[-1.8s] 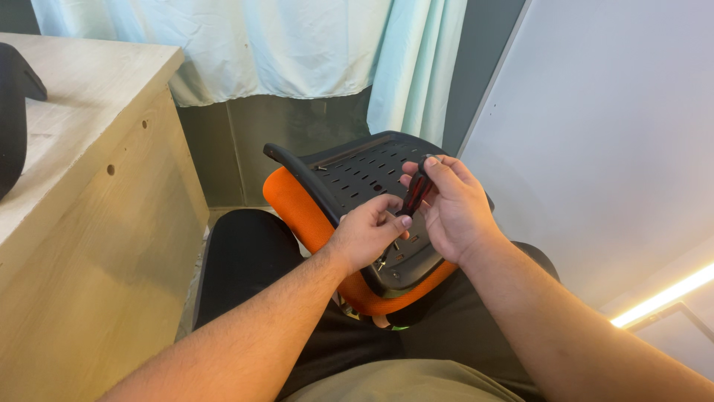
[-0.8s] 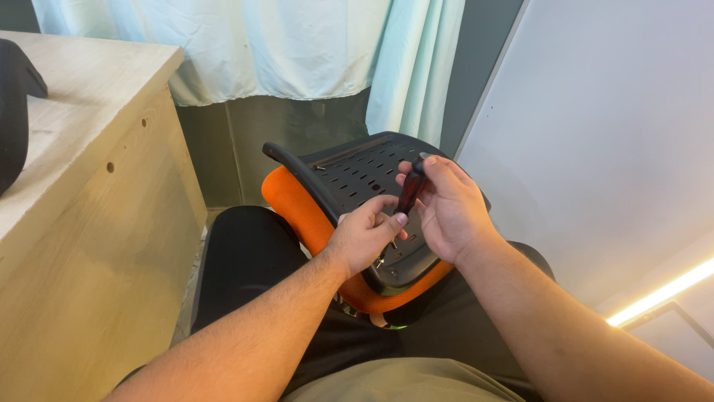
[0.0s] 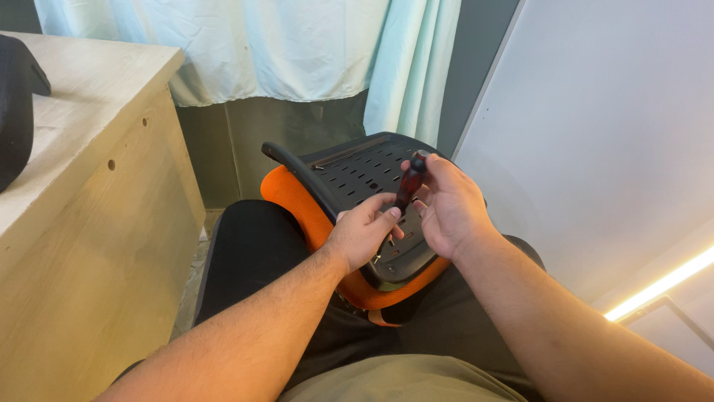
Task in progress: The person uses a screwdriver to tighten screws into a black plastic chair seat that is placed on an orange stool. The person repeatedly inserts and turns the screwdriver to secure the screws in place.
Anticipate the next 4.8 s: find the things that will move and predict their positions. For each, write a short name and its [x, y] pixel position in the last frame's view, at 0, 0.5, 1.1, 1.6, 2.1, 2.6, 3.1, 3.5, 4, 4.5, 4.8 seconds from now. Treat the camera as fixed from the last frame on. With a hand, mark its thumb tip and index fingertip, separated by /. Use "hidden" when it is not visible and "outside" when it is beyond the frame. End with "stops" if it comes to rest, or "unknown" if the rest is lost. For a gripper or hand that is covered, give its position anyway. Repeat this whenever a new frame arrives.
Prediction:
left hand: [397, 212]/[401, 203] [398, 211]/[405, 205] [400, 216]/[405, 207] [397, 211]/[404, 207] [400, 218]/[402, 210] [400, 216]/[403, 207] [400, 213]/[404, 203] [388, 258]/[377, 251] [381, 255]/[372, 252] [378, 259]/[377, 258] [379, 260]/[377, 259]
right hand: [434, 159]/[422, 159] [434, 156]/[419, 157] [433, 155]/[415, 156] [434, 160]/[412, 158] [422, 158]/[420, 158] [431, 158]/[416, 155] [436, 159]/[420, 149] [426, 161]/[427, 144] [427, 162]/[415, 141] [409, 168]/[408, 145] [407, 171]/[407, 146]

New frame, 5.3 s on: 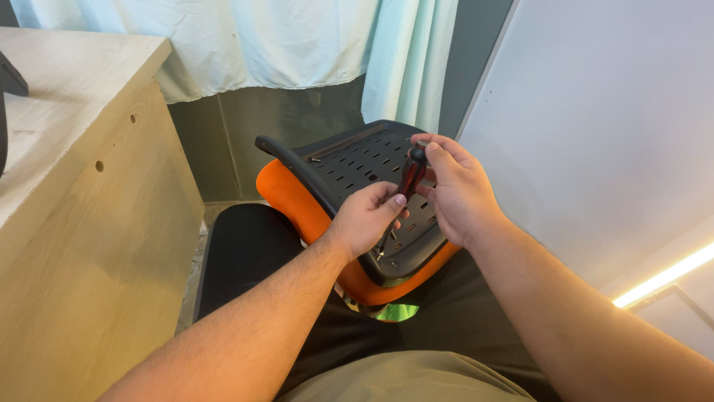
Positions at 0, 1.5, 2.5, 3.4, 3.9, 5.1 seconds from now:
left hand: [407, 196]/[411, 197] [406, 213]/[403, 207] [402, 210]/[399, 204] [404, 215]/[399, 209] [407, 216]/[401, 207] [405, 210]/[407, 199]

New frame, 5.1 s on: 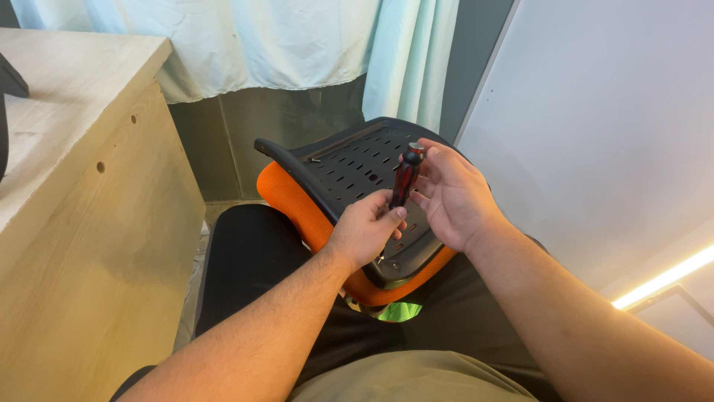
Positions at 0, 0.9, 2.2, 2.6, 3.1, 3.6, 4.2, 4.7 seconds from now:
left hand: [405, 210]/[407, 199] [403, 206]/[411, 203] [407, 215]/[402, 201] [386, 254]/[375, 235] [383, 252]/[376, 248] stops
right hand: [436, 151]/[423, 145] [441, 153]/[419, 150] [420, 161]/[425, 146] [414, 172]/[419, 152] [414, 167]/[407, 135] [420, 166]/[412, 133] [416, 166]/[414, 141] [426, 157]/[412, 135]

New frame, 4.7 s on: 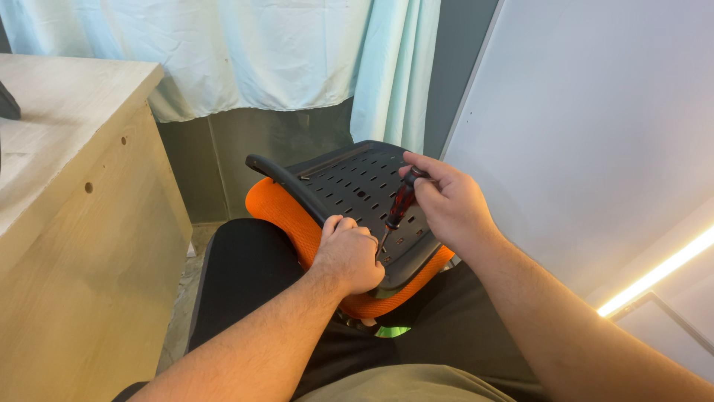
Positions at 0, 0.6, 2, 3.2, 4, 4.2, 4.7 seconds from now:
red and black screwdriver: [400, 205] [400, 209] [389, 199] [377, 191] [401, 193] [406, 196] [401, 205]
left hand: [376, 264]/[368, 259] [380, 270]/[368, 261] [397, 231]/[387, 205] [385, 201]/[381, 188] [397, 210]/[398, 192] [401, 216]/[403, 197] [380, 263]/[369, 257]
right hand: [417, 176]/[403, 154] [412, 180]/[399, 161] [379, 265]/[375, 266] [378, 266]/[375, 263] [427, 201]/[427, 168] [429, 179]/[427, 134] [421, 172]/[404, 148]

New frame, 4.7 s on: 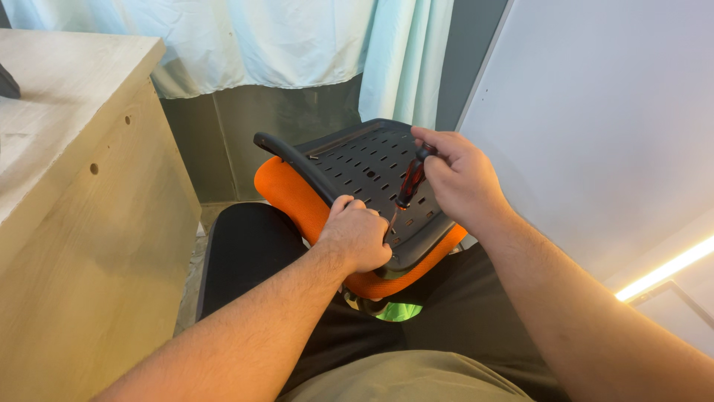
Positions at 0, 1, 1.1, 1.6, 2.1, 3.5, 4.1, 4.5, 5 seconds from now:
red and black screwdriver: [408, 188] [405, 189] [404, 186] [414, 180] [415, 174] [417, 176] [418, 177] [418, 172] [410, 171]
left hand: [386, 248]/[375, 241] [382, 250]/[385, 247] [404, 243]/[391, 224] [417, 194]/[414, 187] [416, 185]/[415, 181] [423, 181]/[419, 179] [417, 183]/[419, 176] stops
right hand: [429, 154]/[412, 128] [414, 163]/[410, 144] [424, 155]/[405, 136] [430, 145]/[429, 142] [440, 143]/[430, 146] [437, 143]/[425, 149] [443, 144]/[422, 149] [436, 149]/[424, 149] [433, 153]/[417, 150]

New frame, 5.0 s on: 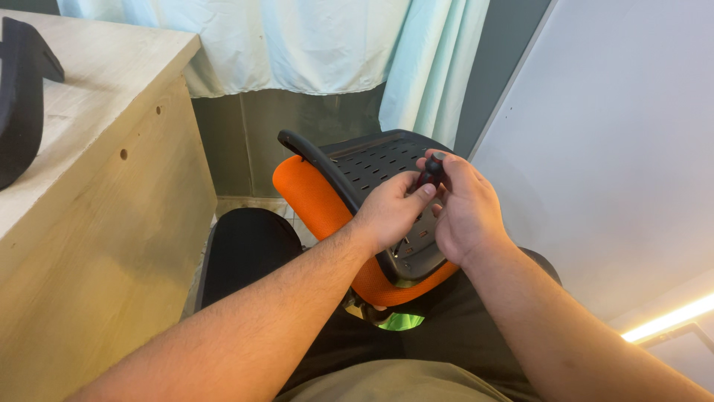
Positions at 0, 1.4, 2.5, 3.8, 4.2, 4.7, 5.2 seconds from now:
red and black screwdriver: [427, 180] [434, 184] [434, 191] [429, 189] [430, 190] [433, 193] [423, 189]

